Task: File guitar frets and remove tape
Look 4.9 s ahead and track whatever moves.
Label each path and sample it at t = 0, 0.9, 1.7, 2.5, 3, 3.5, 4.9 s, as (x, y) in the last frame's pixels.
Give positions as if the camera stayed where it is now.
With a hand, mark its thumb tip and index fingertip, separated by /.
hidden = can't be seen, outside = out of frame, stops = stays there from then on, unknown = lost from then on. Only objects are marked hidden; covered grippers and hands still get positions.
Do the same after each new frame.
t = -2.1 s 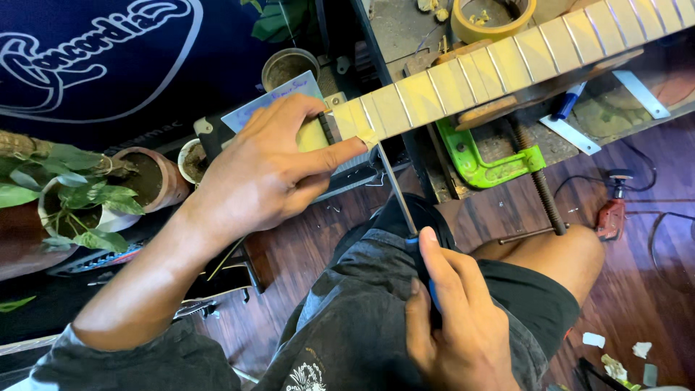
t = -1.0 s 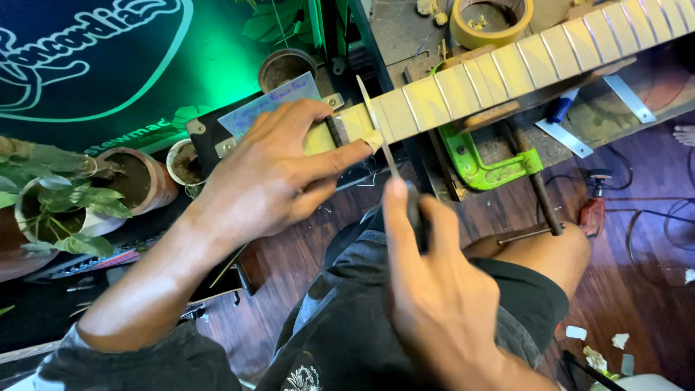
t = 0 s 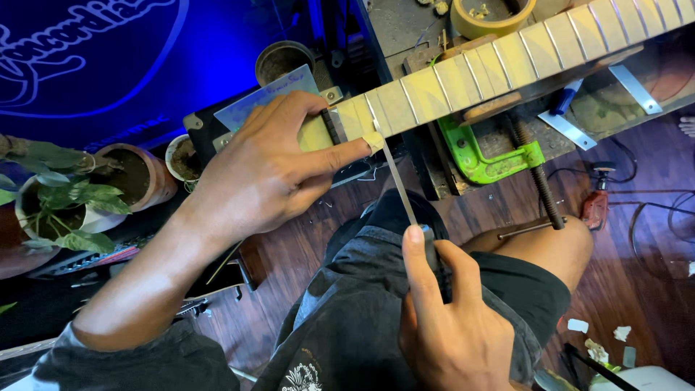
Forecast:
metal fret file with black and blue handle: (413, 220) (398, 189) (513, 219) (574, 258) (552, 248) (527, 243) (484, 249)
left hand: (327, 176)/(363, 146) (324, 165)/(353, 143) (448, 204)/(475, 170) (530, 234)/(546, 218) (512, 231)/(525, 217) (489, 226)/(494, 211) (459, 219)/(446, 215)
right hand: (432, 284)/(414, 229) (402, 257)/(409, 195) (500, 297)/(531, 236) (545, 315)/(584, 272) (523, 310)/(557, 262) (506, 306)/(536, 256) (479, 304)/(510, 278)

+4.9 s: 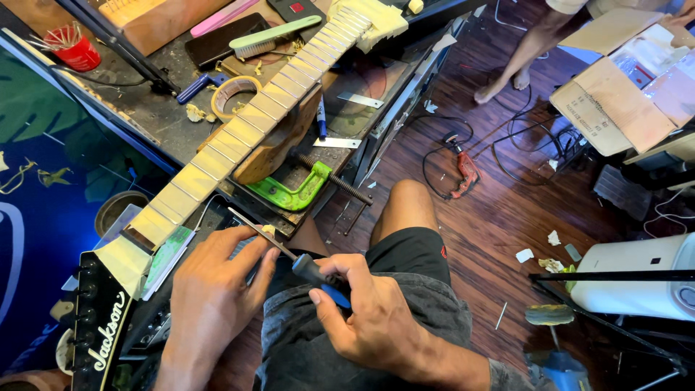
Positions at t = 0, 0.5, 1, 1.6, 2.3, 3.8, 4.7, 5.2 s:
metal fret file with black and blue handle: (293, 257) (296, 255) (299, 257) (300, 260) (296, 260) (270, 269) (262, 260) (233, 268)
left hand: (274, 248)/(266, 251) (278, 248)/(274, 248) (279, 248)/(278, 248) (279, 248)/(281, 249) (273, 248)/(275, 249) (168, 251)/(104, 210) (168, 263)/(138, 231) (169, 263)/(174, 236)
right hand: (316, 296)/(323, 264) (324, 290)/(349, 290) (319, 296)/(334, 297) (322, 296)/(332, 293) (319, 297)/(329, 296) (300, 303)/(308, 303) (290, 296)/(285, 265) (264, 299)/(245, 268)

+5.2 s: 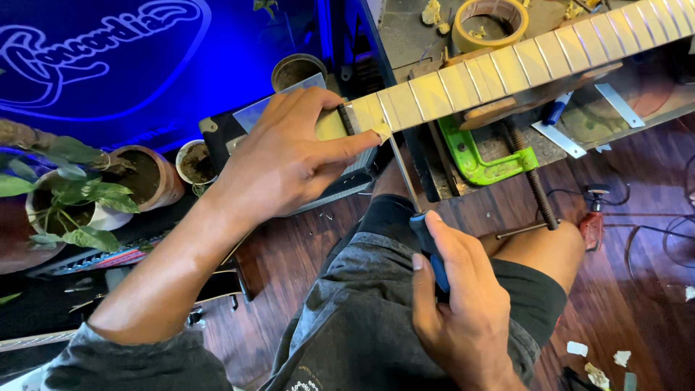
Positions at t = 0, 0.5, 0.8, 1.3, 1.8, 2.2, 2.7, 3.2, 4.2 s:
metal fret file with black and blue handle: (416, 209) (409, 181) (420, 215) (410, 201) (398, 153) (394, 147) (404, 181) (415, 208) (399, 169)
left hand: (350, 159)/(379, 139) (342, 168)/(380, 134) (339, 171)/(379, 132) (343, 165)/(373, 135) (343, 163)/(376, 130) (341, 167)/(371, 133) (341, 157)/(372, 126) (340, 158)/(371, 124) (335, 166)/(375, 139)
right hand: (424, 257)/(431, 218) (418, 237)/(423, 189) (435, 260)/(433, 211) (417, 257)/(425, 207) (404, 217)/(412, 162) (395, 216)/(405, 157) (402, 245)/(410, 181) (421, 261)/(427, 202) (409, 240)/(410, 181)

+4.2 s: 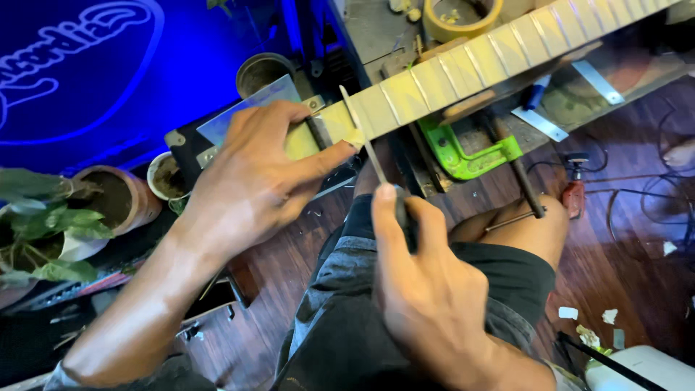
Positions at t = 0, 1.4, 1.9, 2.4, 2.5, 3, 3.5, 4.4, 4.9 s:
metal fret file with black and blue handle: (382, 180) (401, 219) (437, 183) (413, 212) (411, 215) (378, 155) (395, 186) (407, 211) (422, 238)
left hand: (314, 181)/(353, 150) (317, 173)/(351, 147) (320, 179)/(343, 151) (328, 175)/(349, 152) (327, 171)/(353, 149) (326, 185)/(355, 143) (325, 184)/(356, 142) (330, 181)/(355, 138) (332, 174)/(353, 143)
right hand: (400, 253)/(395, 192) (408, 272)/(418, 218) (444, 238)/(457, 185) (443, 259)/(435, 208) (438, 269)/(430, 213) (401, 218)/(395, 157) (415, 244)/(412, 187) (437, 266)/(428, 202) (460, 278)/(447, 230)

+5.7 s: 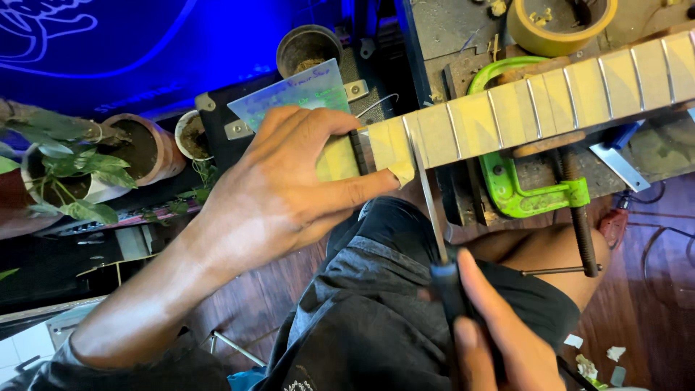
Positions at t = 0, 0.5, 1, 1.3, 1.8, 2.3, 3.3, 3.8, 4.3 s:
metal fret file with black and blue handle: (443, 257) (450, 239) (423, 202) (429, 214) (466, 220) (442, 280) (427, 223) (428, 262) (416, 167)
left hand: (360, 199)/(396, 171) (357, 197)/(379, 174) (353, 201)/(393, 173) (352, 202)/(387, 172) (354, 194)/(380, 174) (353, 190)/(376, 178) (352, 189)/(390, 163) stops
right hand: (468, 316)/(468, 249) (472, 306)/(475, 237) (444, 282)/(451, 216) (456, 293)/(453, 224) (471, 285)/(472, 217) (454, 347)/(456, 289) (412, 307)/(419, 228) (451, 321)/(434, 259) (412, 271)/(431, 189)

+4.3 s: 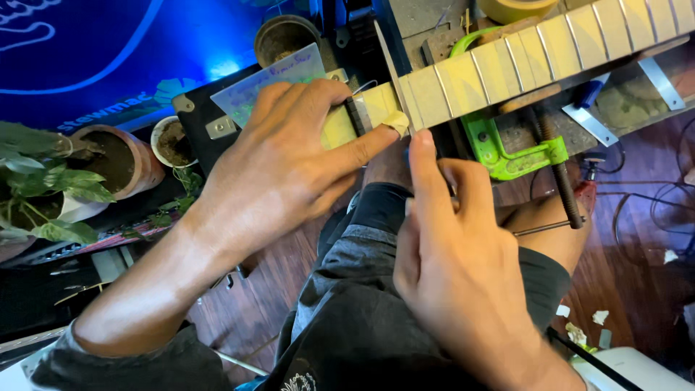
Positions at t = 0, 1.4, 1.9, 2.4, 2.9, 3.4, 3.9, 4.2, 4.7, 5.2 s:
metal fret file with black and blue handle: (414, 135) (417, 176) (411, 151) (415, 161) (416, 168) (432, 230) (416, 162) (428, 225) (428, 202) (437, 227)
left hand: (359, 160)/(391, 125) (354, 165)/(386, 129) (346, 168)/(382, 127) (349, 173)/(391, 123) (346, 168)/(381, 126) (340, 165)/(384, 131) (356, 174)/(392, 131) (345, 173)/(380, 138) (341, 173)/(387, 134) (350, 175)/(389, 130)
right hand: (419, 237)/(430, 153) (430, 240)/(425, 192) (406, 244)/(417, 158) (420, 245)/(427, 175) (418, 250)/(418, 175) (455, 275)/(434, 231) (428, 241)/(429, 184) (438, 279)/(432, 231) (429, 277)/(425, 208) (449, 285)/(449, 219)

